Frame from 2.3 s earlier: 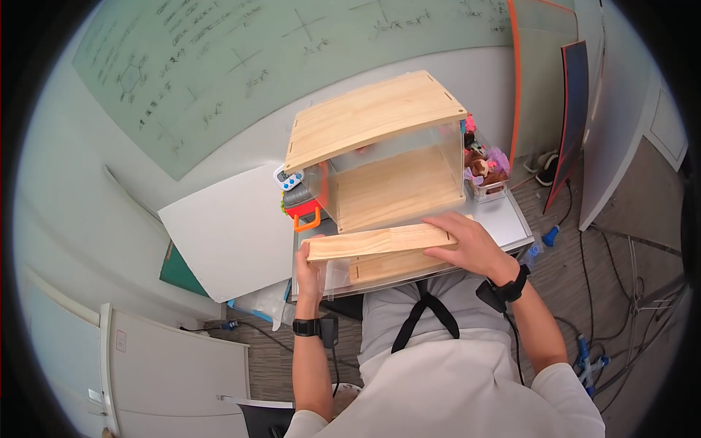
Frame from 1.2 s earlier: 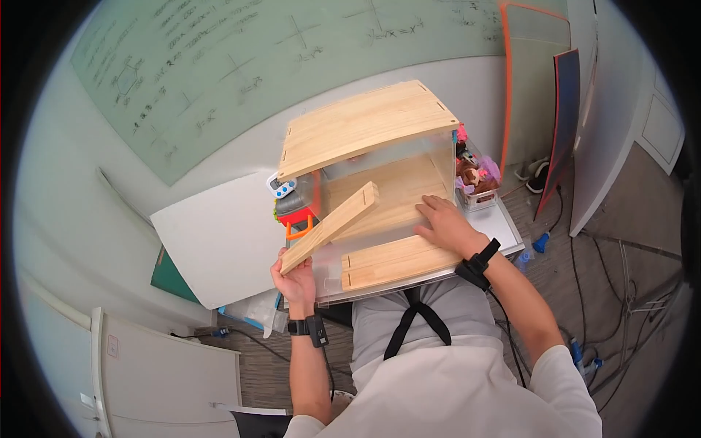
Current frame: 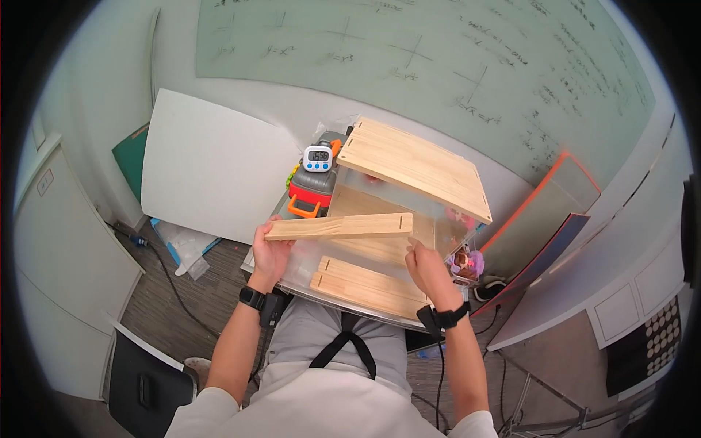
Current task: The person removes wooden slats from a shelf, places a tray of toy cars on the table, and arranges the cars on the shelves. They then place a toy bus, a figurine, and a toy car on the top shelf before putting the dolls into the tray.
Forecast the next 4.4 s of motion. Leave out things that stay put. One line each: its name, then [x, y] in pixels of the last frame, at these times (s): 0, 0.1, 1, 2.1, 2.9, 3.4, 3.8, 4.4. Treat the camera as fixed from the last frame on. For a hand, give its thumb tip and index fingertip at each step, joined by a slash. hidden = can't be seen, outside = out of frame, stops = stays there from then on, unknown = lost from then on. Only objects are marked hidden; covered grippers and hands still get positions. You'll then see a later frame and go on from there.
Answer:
slotted wooden slat: [341, 227] [341, 228] [377, 252] [380, 256] [397, 262] [391, 262] stops
clear acrylic side support: [290, 260] [291, 261] [316, 267] [318, 266] [323, 268] stops
clear acrylic side support: [417, 245] [419, 254] [432, 284] [438, 291] [445, 297] [440, 298] stops
left hand: [268, 222]/[280, 219] [268, 222]/[279, 219] [307, 226]/[316, 224] [314, 227]/[323, 224] [323, 228]/[331, 228] stops
right hand: [410, 254]/[412, 245] [411, 265]/[413, 255] [422, 288]/[425, 288] [431, 297]/[432, 296] [438, 293]/[443, 292] [452, 266]/[434, 263] stops

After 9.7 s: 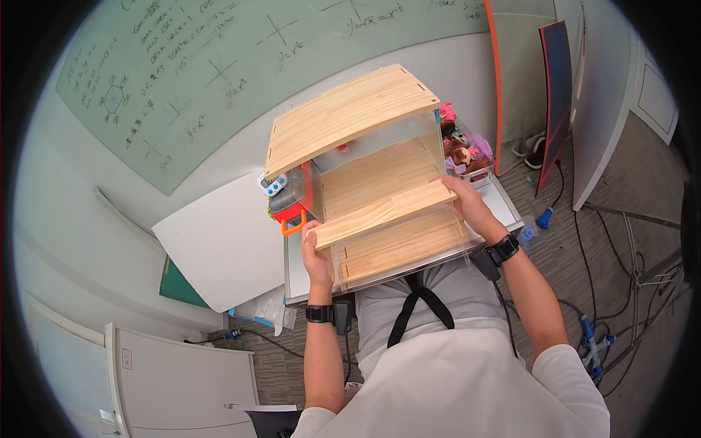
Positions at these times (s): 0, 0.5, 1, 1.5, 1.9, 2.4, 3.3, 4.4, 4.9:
slotted wooden slat: [386, 214] [386, 214] [386, 214] [386, 214] [385, 214] [384, 212] [375, 210] [360, 167] [362, 163]
clear acrylic side support: [334, 264] [334, 264] [335, 264] [335, 264] [335, 264] [333, 262] [329, 260] [320, 222] [322, 217]
clear acrylic side support: [458, 216] [458, 216] [458, 216] [458, 216] [458, 216] [460, 217] [454, 218] [434, 178] [434, 175]

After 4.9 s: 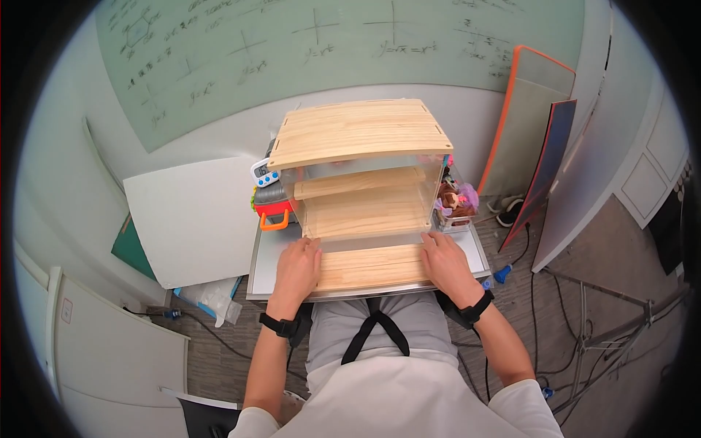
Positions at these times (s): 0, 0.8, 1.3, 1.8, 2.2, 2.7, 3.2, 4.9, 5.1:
slotted wooden slat: [361, 182] [359, 173] [362, 168] stops
clear acrylic side support: [308, 222] [307, 208] [309, 202] [308, 202] [304, 207] [304, 207] [306, 206] hidden [308, 204]
clear acrylic side support: [426, 211] [422, 198] stops
left hand: [319, 252]/[316, 241] [321, 238]/[315, 226] [321, 233]/[314, 222] [321, 236]/[314, 222] [302, 254]/[303, 246] [299, 255]/[300, 251] [314, 250]/[313, 233] unknown
right hand: [425, 251]/[426, 235] [416, 235]/[418, 215] [417, 229]/[419, 211] [415, 232]/[418, 213] [443, 252]/[440, 240] [443, 254]/[440, 248] [430, 243]/[428, 230] [413, 239]/[422, 219] [421, 240]/[427, 220]

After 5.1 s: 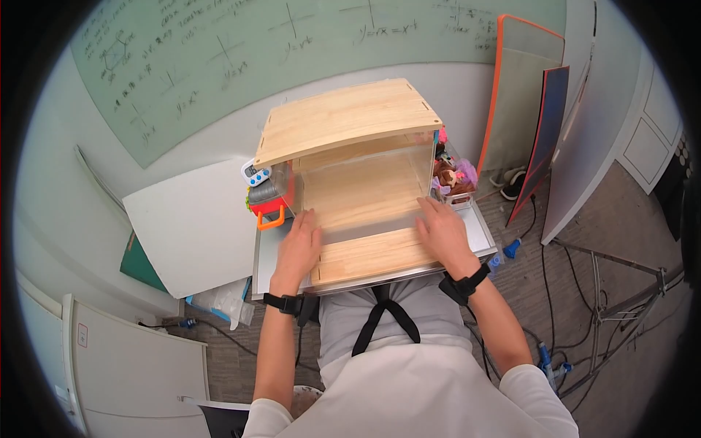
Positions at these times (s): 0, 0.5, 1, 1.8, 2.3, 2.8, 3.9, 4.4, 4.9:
slotted wooden slat: [377, 264] [377, 264] [377, 264] [382, 263] [382, 265] [380, 267] [371, 256] [375, 210] [364, 183]
left hand: [317, 229]/[309, 213] [292, 251]/[293, 244] [298, 255]/[302, 253] [323, 286]/[314, 265] [324, 289]/[315, 269] [325, 294]/[317, 271] [312, 290]/[306, 266] [296, 267]/[295, 250] [299, 267]/[303, 256]
right hand: [421, 222]/[424, 200] [449, 232]/[446, 227] [450, 233]/[447, 229] [452, 236]/[448, 230] [451, 239]/[446, 233] [450, 239]/[446, 233] [382, 255]/[370, 277] [385, 205]/[376, 224] [376, 176]/[369, 189]

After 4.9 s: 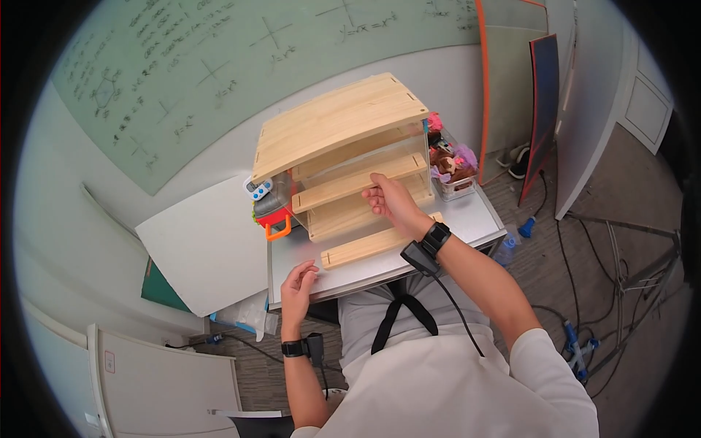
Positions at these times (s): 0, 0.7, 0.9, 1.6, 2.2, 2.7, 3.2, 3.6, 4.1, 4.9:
left hand: [310, 272]/[313, 262] [312, 273]/[315, 263] [312, 272]/[315, 263] [312, 272]/[315, 264] [314, 273]/[316, 265] [317, 262]/[316, 249] [332, 227]/[315, 209] [330, 225]/[313, 210] unknown
right hand: [373, 174]/[368, 188] [370, 163]/[365, 174] [371, 163]/[365, 174] [372, 165]/[367, 173] stops

